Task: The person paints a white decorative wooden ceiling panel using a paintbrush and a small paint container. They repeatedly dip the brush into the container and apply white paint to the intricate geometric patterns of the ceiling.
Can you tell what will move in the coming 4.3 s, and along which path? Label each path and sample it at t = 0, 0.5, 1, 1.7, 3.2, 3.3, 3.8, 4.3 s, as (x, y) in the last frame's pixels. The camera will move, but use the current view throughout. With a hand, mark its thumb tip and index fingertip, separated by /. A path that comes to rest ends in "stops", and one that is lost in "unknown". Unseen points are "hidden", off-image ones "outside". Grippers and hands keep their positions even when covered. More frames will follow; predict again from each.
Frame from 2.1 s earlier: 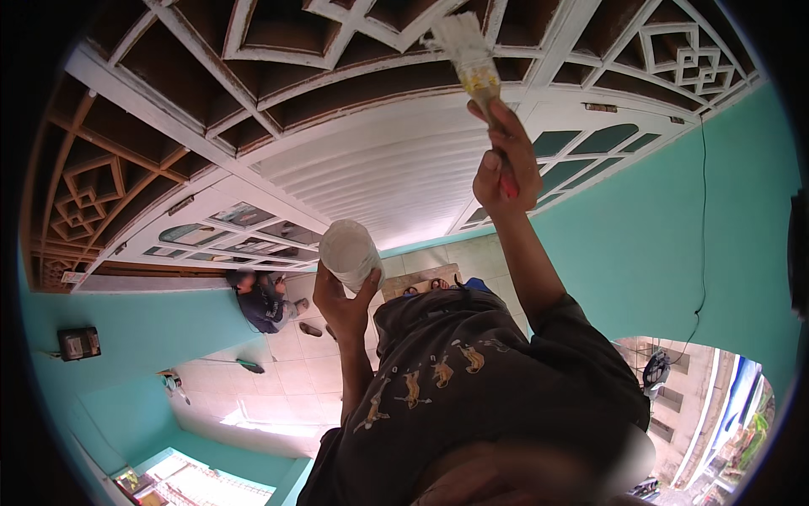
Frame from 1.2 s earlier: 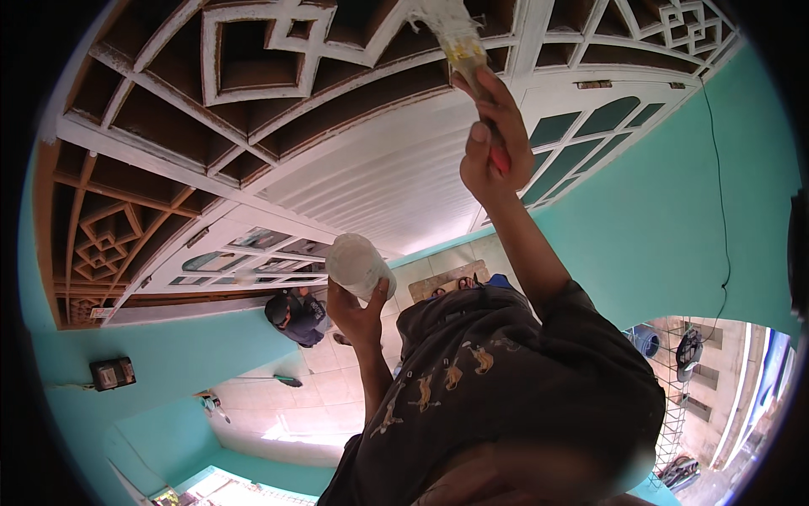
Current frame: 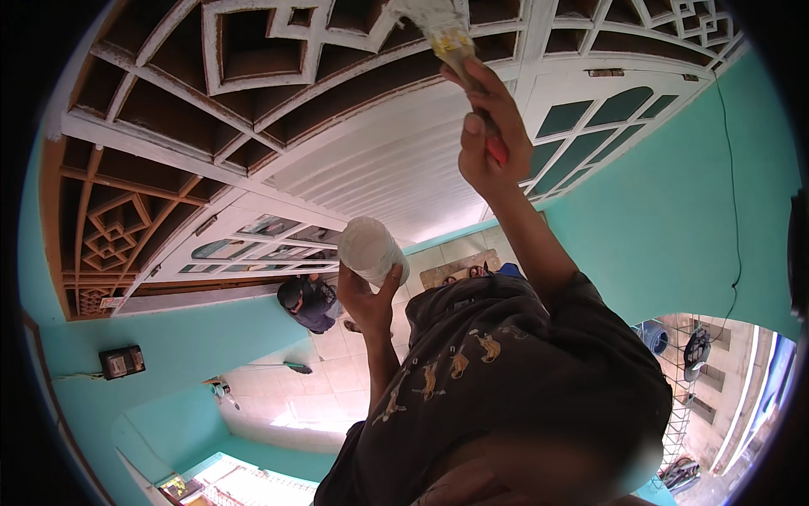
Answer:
paintbrush with red-tipped handle: (459, 61) (416, 84) (450, 82) (440, 99) (427, 112) (434, 94) (407, 115) (420, 110)
right hand: (452, 115)/(460, 95) (432, 127)/(431, 109) (468, 136)/(467, 112) (471, 145)/(460, 119) (459, 161)/(448, 129) (457, 149)/(448, 117) (439, 160)/(426, 130) (449, 151)/(446, 123)

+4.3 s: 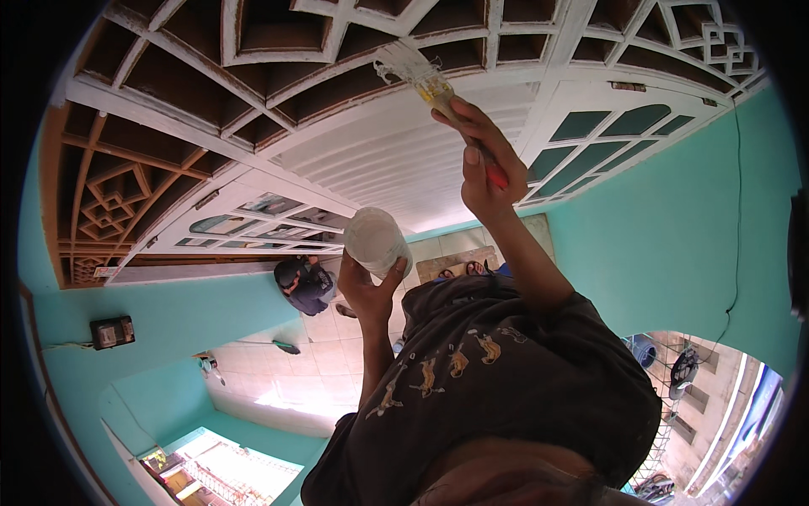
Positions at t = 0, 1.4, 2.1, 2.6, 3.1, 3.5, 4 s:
paintbrush with red-tipped handle: (442, 101) (513, 83) (506, 82) (514, 69) (555, 82) (535, 87) (519, 93)
right hand: (467, 147)/(468, 118) (522, 104)/(529, 76) (517, 105)/(516, 78) (565, 80)/(540, 64) (587, 85)/(585, 77) (541, 92)/(563, 72) (512, 101)/(534, 84)

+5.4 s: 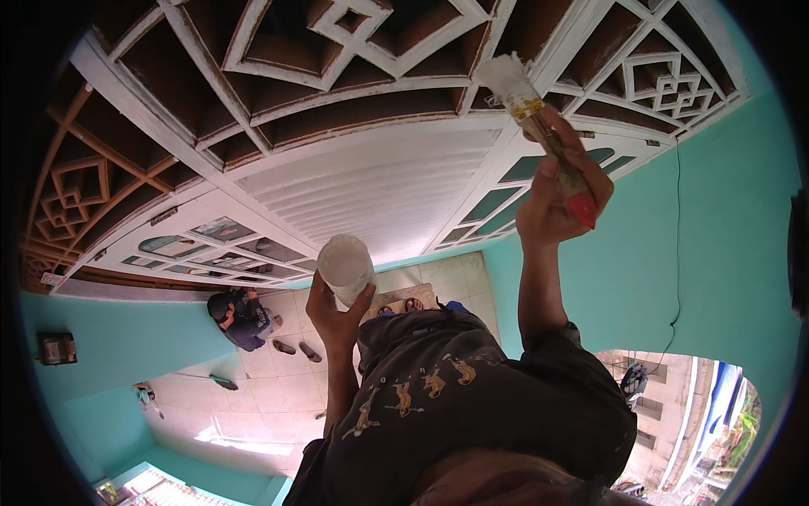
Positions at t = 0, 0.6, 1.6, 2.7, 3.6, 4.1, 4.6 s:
paintbrush with red-tipped handle: (537, 129) (566, 25) (570, 45) (528, 109) (532, 143) (516, 121) (511, 132)
left hand: (368, 288)/(335, 258) (371, 287)/(335, 255) (371, 284)/(334, 251) (367, 288)/(332, 256) (358, 288)/(324, 260) stops
right hand: (541, 155)/(565, 146) (562, 57)/(578, 46) (560, 79)/(579, 71) (527, 129)/(536, 121) (530, 165)/(540, 163) (516, 147)/(527, 141) (517, 154)/(530, 145)

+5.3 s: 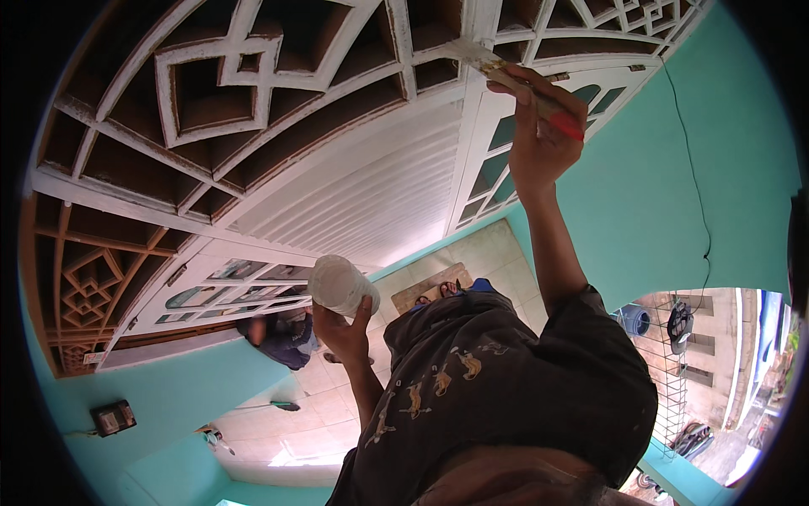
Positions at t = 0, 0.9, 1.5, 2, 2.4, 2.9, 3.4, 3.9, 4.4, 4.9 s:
paintbrush with red-tipped handle: (512, 81) (486, 98) (498, 89) (504, 118) (461, 112) (436, 126) (481, 115) (435, 124) (471, 120) (451, 114)
left hand: (367, 298)/(328, 278) (370, 294)/(332, 274) (372, 291)/(334, 271) (369, 294)/(329, 275) (366, 297)/(325, 275) (360, 295)/(316, 271) (364, 288)/(317, 262) (371, 287)/(327, 260) stops
right hand: (517, 91)/(536, 79) (481, 113)/(510, 92) (497, 105)/(521, 89) (510, 141)/(533, 133) (451, 138)/(471, 132) (437, 152)/(450, 145) (472, 139)/(491, 136) (436, 154)/(452, 146) (480, 151)/(485, 150) (464, 142)/(469, 143)

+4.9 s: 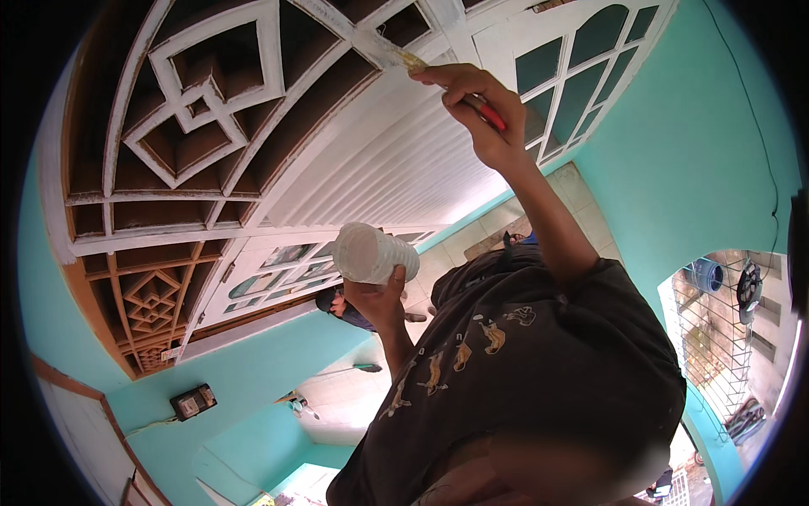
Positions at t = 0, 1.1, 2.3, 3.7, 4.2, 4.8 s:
paintbrush with red-tipped handle: (427, 73) (414, 86) (447, 91) (479, 63) (469, 54) (469, 64)
left hand: (398, 264)/(351, 242) (404, 270)/(364, 256) stops
right hand: (454, 100)/(455, 100) (430, 125)/(425, 125) (463, 108)/(457, 94) (492, 96)/(480, 97) (481, 91)/(470, 92) (489, 103)/(478, 104)

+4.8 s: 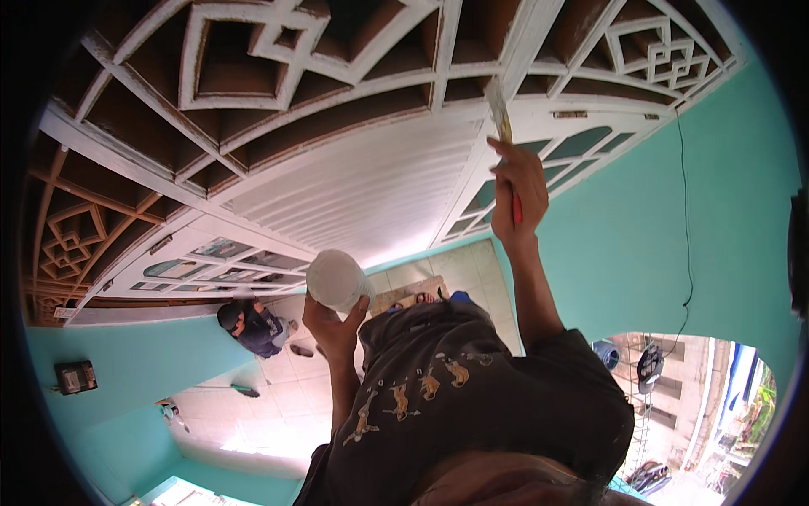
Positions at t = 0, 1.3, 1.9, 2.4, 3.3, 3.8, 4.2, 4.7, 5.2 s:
paintbrush with red-tipped handle: (506, 142) (566, 16) outside outside outside outside outside outside outside
plastic cup of white paint: (339, 281) (343, 279) (339, 282) (337, 281) (336, 284) (336, 287) (330, 290) (319, 295) (323, 288)
left hand: (363, 298)/(324, 270) (367, 296)/(332, 269) (364, 296)/(327, 271) (361, 295)/(326, 269) (360, 297)/(324, 273) (362, 300)/(325, 274) (356, 303)/(318, 280) (345, 306)/(306, 284) (349, 302)/(312, 277)
right hand: (504, 177)/(500, 176) (558, 59)/(553, 53) (572, 11)/outside outside (588, 6)/outside (574, 5)/outside outside outside outside

